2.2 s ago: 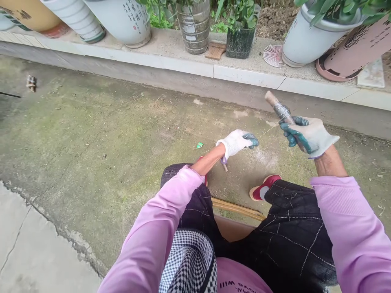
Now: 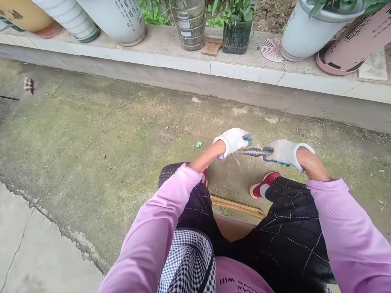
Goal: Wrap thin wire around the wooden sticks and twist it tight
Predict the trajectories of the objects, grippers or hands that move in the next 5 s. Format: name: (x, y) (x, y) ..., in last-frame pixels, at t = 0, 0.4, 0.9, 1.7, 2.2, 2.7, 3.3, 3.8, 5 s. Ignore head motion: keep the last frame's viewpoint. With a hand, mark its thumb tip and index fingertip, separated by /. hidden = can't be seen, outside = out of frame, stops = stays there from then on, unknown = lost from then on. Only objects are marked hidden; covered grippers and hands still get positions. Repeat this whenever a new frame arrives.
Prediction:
thick wooden stick with wire coil: hidden (265, 130) (260, 154) (269, 126) (267, 129) (266, 132) (285, 118) (335, 96) outside
thin wooden stick with wire: (235, 157) (238, 159) (243, 162) (247, 160) (215, 130) (240, 159) (248, 154) (235, 119) (211, 129)
left hand: (247, 143)/(249, 145) (250, 144)/(257, 145) (248, 139)/(252, 141) (253, 144)/(259, 144) (245, 138)/(248, 141) (256, 146)/(258, 145) (263, 144)/(254, 149) (233, 101)/(246, 107) (211, 113)/(213, 116)

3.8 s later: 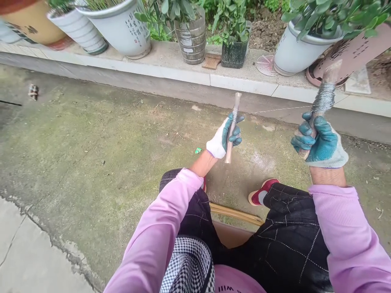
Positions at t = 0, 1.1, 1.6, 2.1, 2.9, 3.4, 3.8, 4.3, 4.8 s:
thick wooden stick with wire coil: (320, 110) outside outside (330, 114) (258, 157) (287, 134) (298, 126) (296, 124) (289, 130)
thin wooden stick with wire: (233, 128) (210, 137) hidden hidden hidden hidden (245, 160) stops
left hand: (231, 112)/(243, 117) (210, 121)/(213, 124) unknown
right hand: (316, 121)/(306, 117) outside outside (315, 126)/(315, 122) (260, 169)/(260, 165) (283, 147)/(281, 146) (295, 139)/(286, 137) (289, 137)/(285, 135) (284, 140)/(286, 137)

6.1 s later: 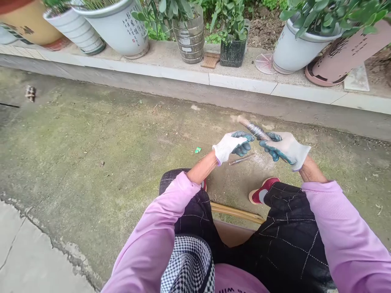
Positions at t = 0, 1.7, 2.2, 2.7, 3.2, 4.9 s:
thick wooden stick with wire coil: (261, 135) (270, 149) (277, 136) (285, 122) (253, 165) (269, 132)
thin wooden stick with wire: (242, 159) (244, 166) (240, 165) (237, 164) (225, 168) hidden
left hand: (255, 139)/(251, 141) (246, 150)/(250, 152) (245, 149)/(247, 151) (251, 148)/(253, 149) (242, 145)/(246, 146) (248, 149)/(252, 150)
right hand: (255, 145)/(261, 143) (267, 162)/(266, 158) unknown

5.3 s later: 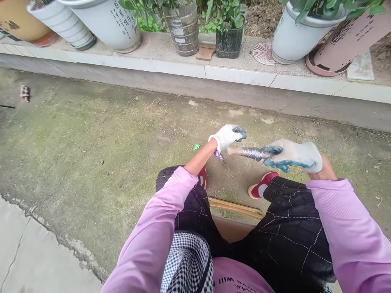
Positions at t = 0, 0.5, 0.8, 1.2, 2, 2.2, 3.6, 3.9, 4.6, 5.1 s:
thick wooden stick with wire coil: (258, 154) (261, 143) (263, 137) (266, 126) (258, 135) (256, 137) hidden (254, 142) (249, 148) (266, 127)
left hand: (242, 138)/(244, 138) (243, 140)/(246, 142) (242, 139)/(245, 141) (251, 145)/(253, 144) (243, 141)/(244, 143) (246, 145)/(251, 146) (243, 144)/(246, 147) (246, 133)/(249, 130) (247, 140)/(254, 132) (250, 141)/(250, 141)

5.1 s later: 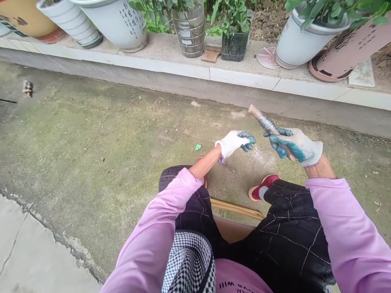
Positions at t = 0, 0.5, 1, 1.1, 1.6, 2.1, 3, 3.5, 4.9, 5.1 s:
thick wooden stick with wire coil: (271, 129) (264, 128) (250, 125) (255, 124) (250, 137) (230, 165) (244, 170) (233, 157) (248, 151) (253, 155)
thin wooden stick with wire: (227, 166) (230, 164) (243, 160) (244, 155) (233, 168) (233, 189) (272, 197) (265, 186) (250, 174) (250, 176)
left hand: (254, 142)/(254, 142) (251, 130)/(251, 132) (255, 125)/(250, 123) (257, 126)/(253, 122) (263, 141)/(254, 137) (243, 171)/(233, 164) (251, 180)/(245, 173) (245, 160)/(238, 152) (254, 154)/(246, 151) (256, 164)/(249, 159)
right hand: (266, 140)/(266, 137) (258, 137)/(261, 134) (256, 127)/(252, 131) (264, 123)/(258, 128) (262, 132)/(256, 131) (246, 176)/(242, 177) (266, 172)/(261, 169) (263, 165)/(258, 163) (252, 162)/(251, 157) (255, 162)/(254, 165)

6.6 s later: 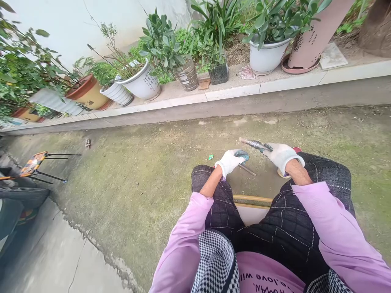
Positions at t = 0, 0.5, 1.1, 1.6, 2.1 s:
thick wooden stick with wire coil: (259, 146) (256, 160) (256, 147) (255, 162) hidden
thin wooden stick with wire: (246, 168) (243, 186) (248, 168) (243, 177) (246, 170)
left hand: (247, 159)/(250, 158) (246, 156)/(240, 155) (249, 158)/(248, 158) (245, 158)/(242, 157) (245, 162)/(247, 162)
right hand: (261, 151)/(265, 152) (258, 167)/(263, 170) (259, 151)/(261, 154) (257, 167)/(264, 170) unknown

